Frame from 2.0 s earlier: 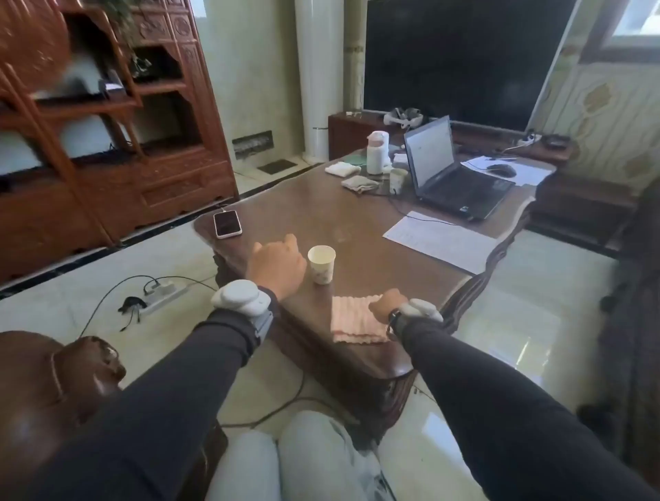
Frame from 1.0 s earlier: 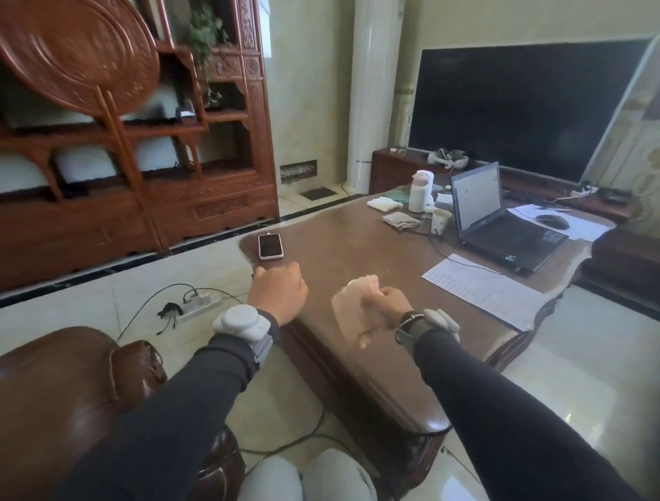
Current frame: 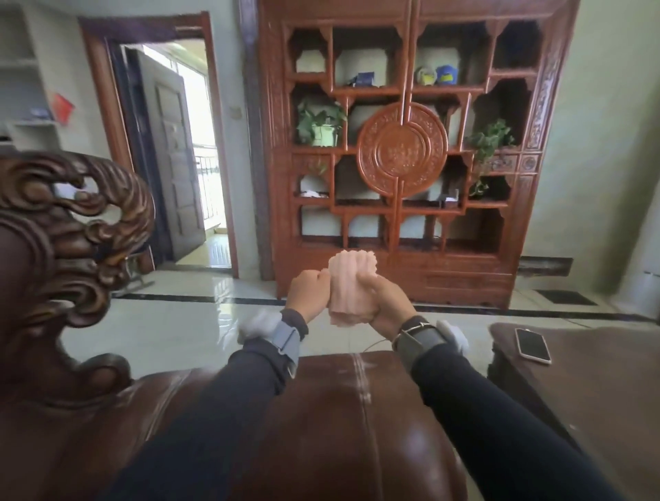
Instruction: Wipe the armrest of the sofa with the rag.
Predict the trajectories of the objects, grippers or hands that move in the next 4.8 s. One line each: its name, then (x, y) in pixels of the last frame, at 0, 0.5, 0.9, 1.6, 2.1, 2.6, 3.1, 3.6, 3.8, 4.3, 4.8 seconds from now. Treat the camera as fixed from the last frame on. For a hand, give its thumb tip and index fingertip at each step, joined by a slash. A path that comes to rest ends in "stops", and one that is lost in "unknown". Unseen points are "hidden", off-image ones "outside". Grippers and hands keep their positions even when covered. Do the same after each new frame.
pink rag: (352, 286) (275, 295) (238, 306) (172, 335) (144, 368) (117, 386) (83, 409) (91, 424) (101, 439) (162, 340) (171, 362)
left hand: (324, 266)/(327, 298) (267, 280)/(268, 303) (187, 298)/(196, 325) (118, 347)/(127, 343) (127, 340)/(136, 336) (114, 349)/(129, 343) (89, 355)/(100, 357) (73, 361)/(91, 360) (86, 356)/(95, 355) (107, 354)/(123, 351) (133, 343)/(137, 341)
right hand: (357, 278)/(349, 279) (269, 285)/(262, 305) (236, 295)/(234, 308) (165, 331)/(169, 334) (130, 375)/(147, 374) (125, 382)/(127, 389) (70, 415)/(88, 398) (116, 410)/(84, 422) (125, 417)/(90, 443) (171, 337)/(168, 336) (168, 359)/(180, 363)

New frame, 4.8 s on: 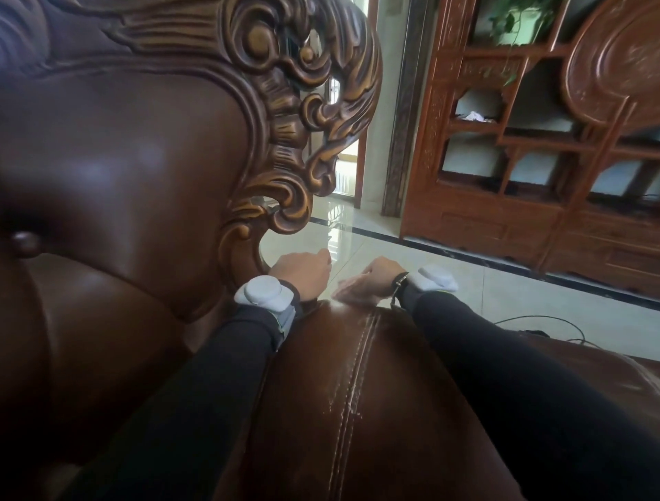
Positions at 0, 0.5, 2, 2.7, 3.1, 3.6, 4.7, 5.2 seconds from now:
pink rag: (354, 291) (358, 292) (302, 414) (404, 286) (426, 284) (449, 278) (394, 311) (395, 312)
left hand: (322, 261)/(322, 258) (319, 262)/(323, 262) (285, 290)/(301, 295) (392, 278)/(380, 269) (411, 260)/(408, 248) (362, 281)/(363, 283) (354, 289)/(363, 297) (349, 292)/(361, 297)
right hand: (351, 287)/(362, 294) (357, 285)/(368, 291) (315, 418)/(320, 415) (418, 295)/(402, 304) (425, 259)/(430, 274) (429, 264)/(444, 255) (409, 306)/(385, 305) (402, 310)/(386, 307)

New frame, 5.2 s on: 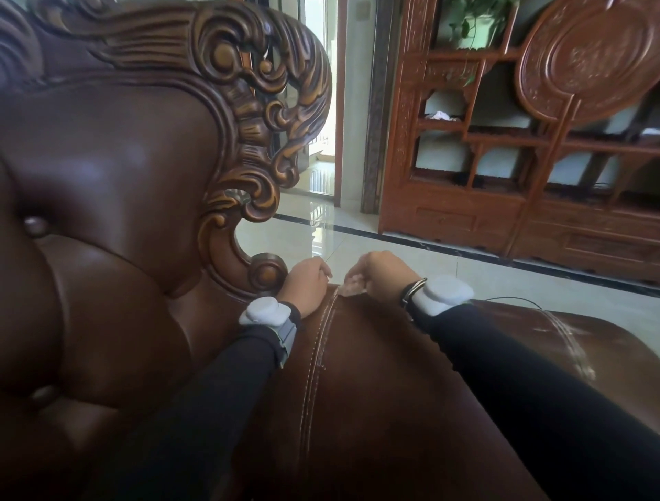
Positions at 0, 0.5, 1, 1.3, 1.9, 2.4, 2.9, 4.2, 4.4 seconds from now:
pink rag: (354, 285) (347, 326) (342, 345) (331, 338) (345, 355) (360, 364) (371, 256) (330, 299) (329, 313)
left hand: (316, 272)/(327, 277) (311, 279)/(324, 283) (304, 292)/(321, 291) (302, 298)/(316, 290) (302, 298)/(315, 291) (303, 294)/(314, 285) (310, 272)/(324, 268) (303, 274)/(323, 270) (299, 279)/(319, 272)
right hand: (359, 282)/(346, 281) (363, 321)/(340, 329) (338, 354)/(327, 357) (341, 336)/(321, 340) (347, 355)/(331, 363) (372, 355)/(344, 364) (371, 244)/(361, 242) (349, 289)/(326, 295) (338, 313)/(320, 317)

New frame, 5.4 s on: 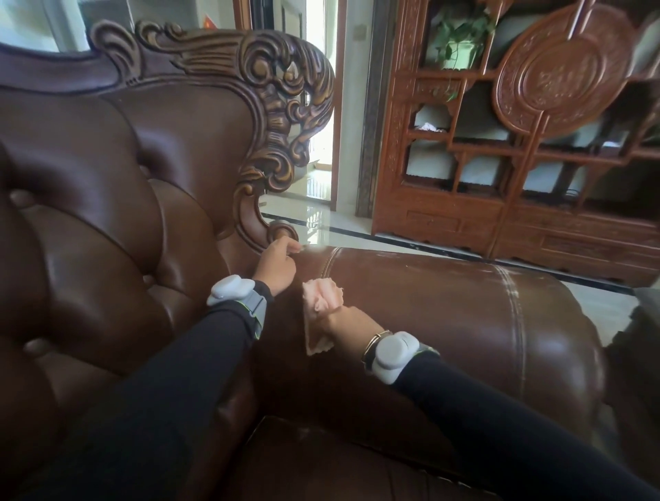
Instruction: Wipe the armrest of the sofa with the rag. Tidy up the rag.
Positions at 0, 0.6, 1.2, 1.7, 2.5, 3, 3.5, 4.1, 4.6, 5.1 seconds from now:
pink rag: (320, 308) (370, 260) (461, 182) (468, 189) (461, 180) (488, 182) (473, 168) (461, 173) (461, 175) (489, 159)
left hand: (280, 260)/(299, 250) (330, 219)/(337, 217) (471, 183)/(440, 153) (460, 163)/(440, 173) (458, 146)/(448, 157) (471, 176)/(463, 166) (467, 127)/(458, 135) (416, 114)/(420, 119) (439, 140)/(443, 141) (446, 173)/(454, 224)
right hand: (322, 343)/(311, 342) (386, 260)/(369, 251) (461, 153)/(467, 177) (505, 157)/(500, 150) (474, 161)/(464, 178) (517, 105)/(504, 141) (480, 145)/(491, 147) (500, 166)/(491, 189) (486, 134)/(475, 156) (520, 111)/(493, 146)

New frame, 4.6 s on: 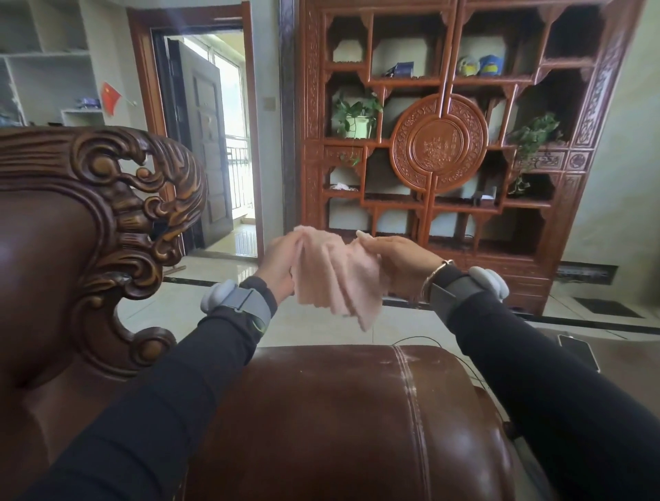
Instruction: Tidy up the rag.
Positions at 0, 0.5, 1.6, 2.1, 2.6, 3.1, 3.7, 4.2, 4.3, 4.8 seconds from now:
pink rag: (337, 274) (363, 254) (355, 245) (365, 265) (359, 257) (363, 260) (382, 274) (364, 301) (375, 298) (362, 264)
left hand: (313, 236)/(318, 236) (325, 269)/(344, 317) (303, 233)/(308, 222) (304, 251)/(308, 250) (307, 220)/(303, 229) (309, 227)/(307, 221) (381, 246)/(376, 239) (368, 249)/(372, 265) (365, 243)/(374, 255) (352, 238)/(361, 230)
right hand: (350, 237)/(347, 255) (381, 211)/(366, 239) (419, 209)/(412, 218) (415, 212)/(415, 216) (423, 213)/(421, 242) (429, 210)/(427, 223) (373, 189)/(377, 199) (400, 227)/(395, 239) (405, 227)/(394, 244) (398, 224)/(380, 257)

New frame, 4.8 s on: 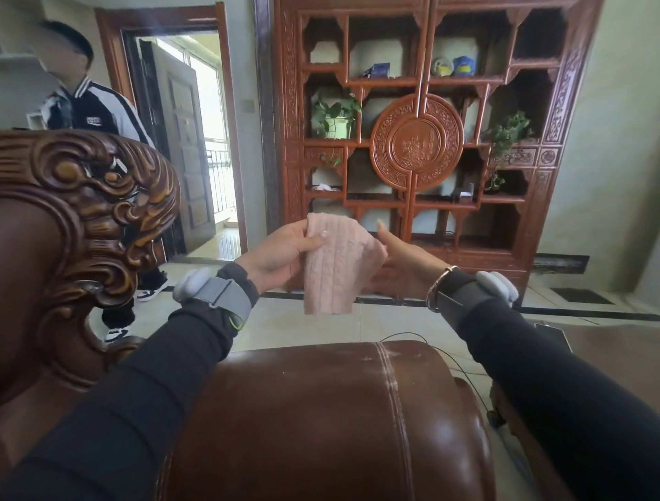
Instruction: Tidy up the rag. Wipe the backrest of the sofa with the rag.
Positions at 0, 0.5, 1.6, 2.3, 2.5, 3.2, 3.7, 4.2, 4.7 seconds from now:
pink rag: (339, 262) (332, 261) (334, 259) (332, 283) (339, 301) (253, 339) (243, 388) (308, 404) (322, 297)
left hand: (328, 237)/(338, 228) (321, 235)/(331, 225) (309, 241)/(309, 233) (236, 304)/(237, 308) (219, 333)/(220, 338) (216, 325)/(222, 328) (214, 328)/(225, 331) (227, 333)/(240, 334) (263, 331)/(269, 337)
right hand: (373, 221)/(358, 255) (376, 225)/(356, 265) (356, 234)/(361, 238) (334, 277)/(327, 275) (343, 284)/(336, 293) (241, 331)/(247, 341) (234, 374)/(242, 387) (298, 383)/(300, 398) (321, 267)/(321, 276)

